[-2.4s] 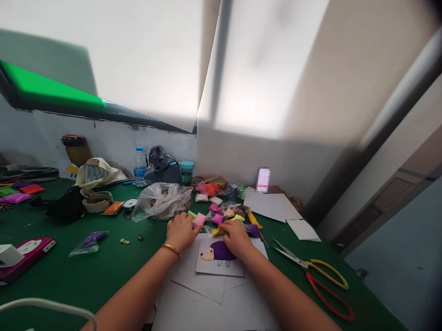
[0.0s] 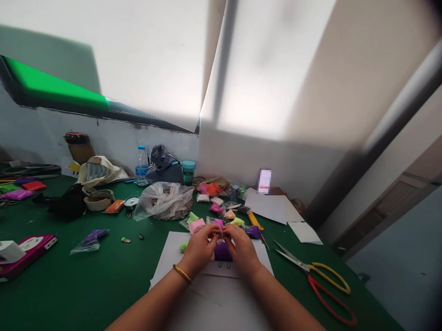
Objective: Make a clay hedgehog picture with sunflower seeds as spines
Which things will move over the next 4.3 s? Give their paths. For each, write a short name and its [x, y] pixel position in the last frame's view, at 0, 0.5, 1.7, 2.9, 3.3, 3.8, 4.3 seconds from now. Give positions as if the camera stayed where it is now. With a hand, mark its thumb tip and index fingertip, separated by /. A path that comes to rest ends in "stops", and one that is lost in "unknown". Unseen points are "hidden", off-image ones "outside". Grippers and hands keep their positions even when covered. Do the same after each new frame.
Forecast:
small clear bag of brown clay: [221, 233] [220, 238] [222, 238] [222, 239] [224, 239] [227, 243] [231, 242]
left hand: [217, 234]/[222, 231] [217, 241]/[219, 244] [218, 240]/[221, 239] [217, 241]/[220, 235] [218, 244]/[222, 243] [216, 240]/[217, 243] [219, 250]/[228, 245]
right hand: [227, 236]/[221, 233] [225, 243]/[218, 238] stops

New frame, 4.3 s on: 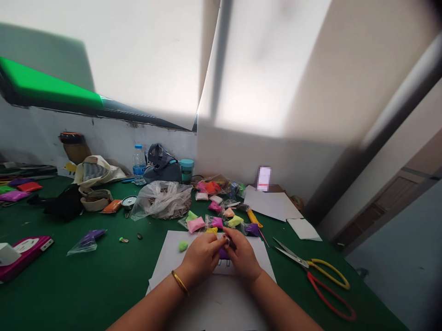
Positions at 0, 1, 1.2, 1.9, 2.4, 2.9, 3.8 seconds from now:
small clear bag of brown clay: [230, 240] [240, 231] stops
small brown clay piece: [225, 241] [218, 241] [219, 248] [220, 251] stops
left hand: [218, 249]/[227, 243] [217, 242]/[221, 237] [223, 248]/[223, 252] [223, 252]/[222, 252] [222, 247]/[223, 253] [225, 251]/[224, 255] [220, 245]/[221, 259]
right hand: [225, 243]/[223, 229] [233, 248]/[225, 235] [229, 254]/[223, 239] [228, 258]/[221, 241] [224, 254]/[222, 240] [226, 252]/[222, 249] [227, 252]/[223, 251]

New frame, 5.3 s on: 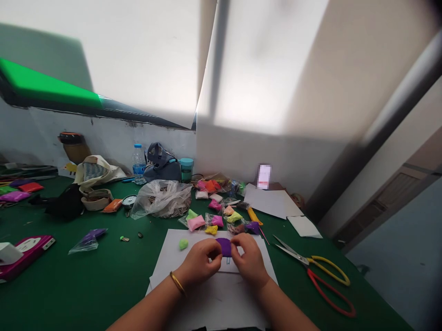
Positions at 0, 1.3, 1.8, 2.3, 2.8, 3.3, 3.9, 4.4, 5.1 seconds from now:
left hand: [219, 256]/[220, 259] [224, 250]/[224, 251] [209, 271]/[213, 273] [212, 272]/[218, 268] [212, 272]/[220, 265] [212, 271]/[220, 265] [212, 272]/[218, 270] stops
right hand: [234, 244]/[231, 245] [227, 248]/[226, 251] [225, 256]/[222, 259] [223, 255]/[220, 257] [229, 259]/[225, 262] [228, 261]/[220, 259] stops

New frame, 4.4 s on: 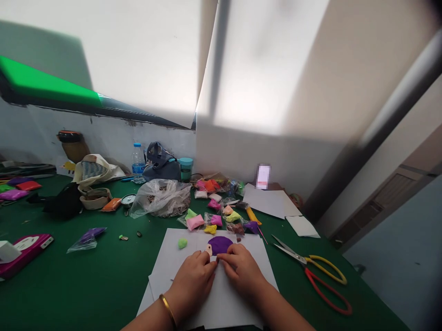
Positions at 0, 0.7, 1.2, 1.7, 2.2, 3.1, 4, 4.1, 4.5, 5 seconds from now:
left hand: [211, 271]/[216, 269] [211, 271]/[217, 269] [211, 271]/[216, 271] [211, 272]/[217, 270] [210, 271]/[218, 264] [212, 271]/[221, 258] [205, 269]/[213, 267] stops

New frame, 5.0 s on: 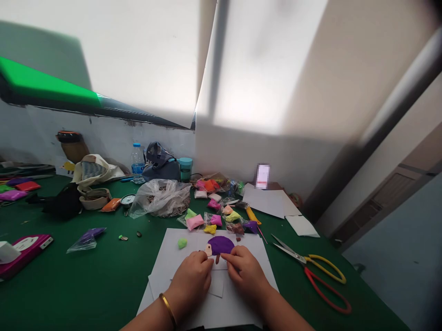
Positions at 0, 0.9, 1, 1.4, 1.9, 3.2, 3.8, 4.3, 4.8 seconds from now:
small brown clay piece: [238, 238] [238, 238] [238, 238] [239, 239] [228, 255] [224, 261] stops
left hand: [206, 268]/[213, 267] [209, 273]/[221, 257] [209, 273]/[221, 257] [209, 271]/[220, 258] [222, 268]/[224, 266] [223, 263]/[221, 266] [221, 272]/[220, 279] [221, 277]/[227, 264] [224, 278]/[228, 264]
right hand: [230, 263]/[219, 256] [242, 244]/[236, 242] [244, 240]/[239, 238] [241, 241]/[237, 241] [229, 256]/[225, 252] [226, 261]/[225, 264] [231, 258]/[229, 261] [233, 253]/[230, 257] [236, 265]/[224, 257]

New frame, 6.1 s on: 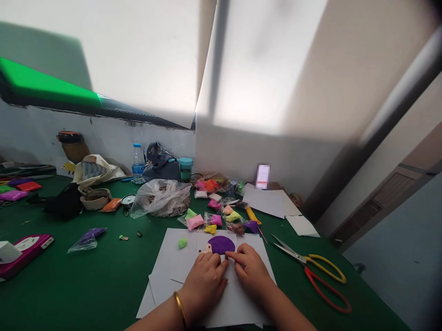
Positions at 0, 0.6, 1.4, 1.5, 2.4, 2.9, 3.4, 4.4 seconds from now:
left hand: [223, 277]/[228, 265] [220, 276]/[224, 271] [220, 275]/[223, 273] [220, 275]/[223, 274] [221, 276]/[223, 274] [220, 275]/[224, 272] [220, 272]/[221, 278] [219, 266]/[226, 257]
right hand: [238, 263]/[224, 254] [239, 266]/[224, 260] [241, 265]/[225, 257] [240, 265]/[225, 255] [241, 264]/[226, 258] [240, 271]/[224, 262] [240, 271]/[224, 266] [243, 263]/[230, 255]

